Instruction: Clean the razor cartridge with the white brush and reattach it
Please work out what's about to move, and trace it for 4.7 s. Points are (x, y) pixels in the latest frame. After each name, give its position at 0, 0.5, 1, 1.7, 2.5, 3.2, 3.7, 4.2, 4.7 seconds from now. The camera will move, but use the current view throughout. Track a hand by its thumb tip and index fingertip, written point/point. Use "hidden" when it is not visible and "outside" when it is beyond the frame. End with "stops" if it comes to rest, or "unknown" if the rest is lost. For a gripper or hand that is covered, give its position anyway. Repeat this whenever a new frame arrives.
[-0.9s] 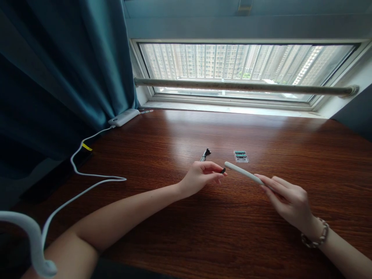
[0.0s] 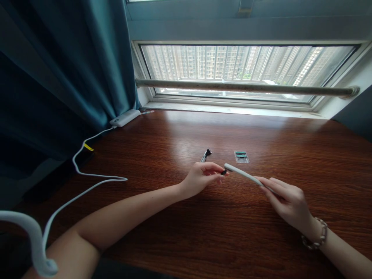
white toothbrush: (252, 178) (257, 165) (239, 163) (240, 165) (250, 182) (252, 180) stops
right hand: (265, 191)/(256, 180) (251, 176)/(249, 175) (231, 177)/(233, 177) (247, 175)/(239, 174) (258, 187)/(250, 177) stops

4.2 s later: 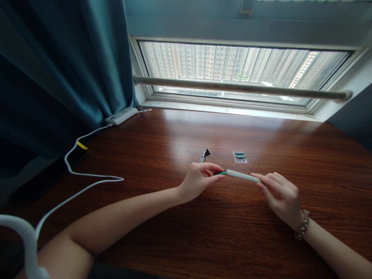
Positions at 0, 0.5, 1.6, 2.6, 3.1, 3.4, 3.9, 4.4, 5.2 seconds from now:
left hand: (225, 177)/(224, 173) (227, 180)/(228, 177) (227, 179)/(224, 175) (226, 181)/(226, 175) (226, 181)/(225, 174) (226, 181)/(226, 175) (225, 181)/(222, 165) (224, 184)/(226, 171) (225, 184)/(227, 169)

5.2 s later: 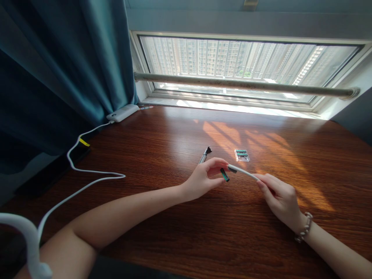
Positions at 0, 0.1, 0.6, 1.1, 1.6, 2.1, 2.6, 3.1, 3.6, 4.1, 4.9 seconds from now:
left hand: (227, 182)/(229, 167) (228, 180)/(230, 171) (229, 179)/(228, 175) (229, 179)/(226, 177) (229, 179)/(225, 177) (230, 179)/(227, 177) (229, 179)/(229, 178) (229, 177)/(230, 178) (228, 176)/(230, 179) (229, 179)/(228, 177) (227, 176)/(226, 170)

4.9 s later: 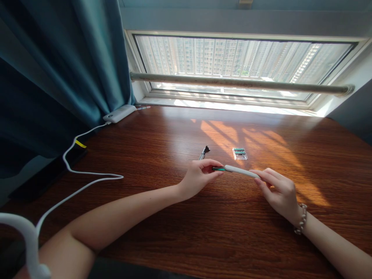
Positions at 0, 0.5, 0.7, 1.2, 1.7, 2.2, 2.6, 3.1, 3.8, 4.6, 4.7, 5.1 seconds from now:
green and black razor cartridge: (219, 168) (218, 169) (217, 169) (220, 166) (223, 171) (223, 176) (222, 169) (218, 168) (220, 171) (224, 178) (226, 186) (228, 195)
left hand: (224, 174)/(223, 168) (224, 175)/(223, 168) (224, 175)/(223, 168) (224, 170)/(222, 167) (228, 178)/(227, 175) (227, 179)/(227, 179) (226, 177)/(224, 173) (224, 173)/(221, 168) (224, 176)/(223, 170) (227, 183)/(227, 178) (230, 193)/(230, 187) (232, 204)/(231, 195)
right hand: (257, 181)/(251, 173) (257, 181)/(252, 171) (256, 181)/(252, 171) (258, 178)/(253, 171) (256, 181)/(251, 172) (256, 181)/(251, 173) (258, 180)/(253, 172) (256, 182)/(251, 174) (259, 181)/(254, 174) (255, 175)/(252, 173) (253, 177)/(248, 172) (250, 179)/(245, 177)

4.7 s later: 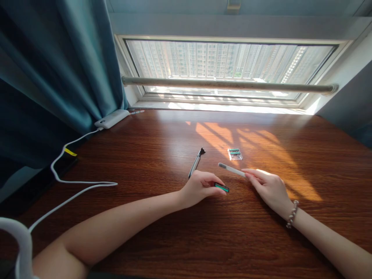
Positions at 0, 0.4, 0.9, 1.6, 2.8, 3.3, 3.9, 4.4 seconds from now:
green and black razor cartridge: (222, 188) (224, 197) (225, 187) (225, 193) (230, 210) (238, 164) (236, 153) (235, 155)
left hand: (226, 195)/(226, 188) (228, 206)/(228, 197) (223, 181)/(220, 193) (222, 181)/(217, 199) (234, 223)/(237, 210) (232, 211)/(239, 196) (232, 225)/(238, 208) (232, 223)/(238, 212)
right hand: (248, 177)/(244, 172) (245, 180)/(240, 177) (244, 180)/(239, 177) (231, 205)/(229, 191) (235, 210)/(229, 204) (240, 168)/(236, 164) (238, 156)/(236, 154) (238, 156)/(235, 154)

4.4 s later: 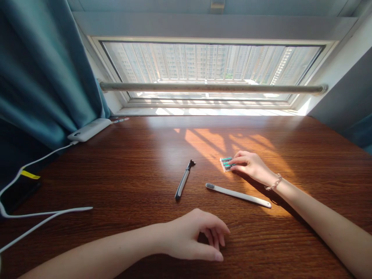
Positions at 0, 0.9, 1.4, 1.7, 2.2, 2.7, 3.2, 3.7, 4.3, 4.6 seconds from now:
left hand: (224, 266)/(232, 244) (223, 263)/(232, 242) (223, 263)/(231, 242) (223, 264)/(231, 241) (223, 263)/(231, 240) (222, 262)/(231, 241) (222, 262)/(231, 240) (223, 264)/(232, 241) (222, 240)/(226, 230) (206, 199)/(205, 204)
right hand: (231, 168)/(228, 165) (231, 169)/(230, 167) (231, 170)/(232, 167) (231, 170)/(229, 167) (230, 170)/(231, 167) (231, 171)/(231, 168) (232, 172)/(231, 169) (232, 171)/(229, 158) (236, 196)/(239, 191) (240, 199)/(243, 202)

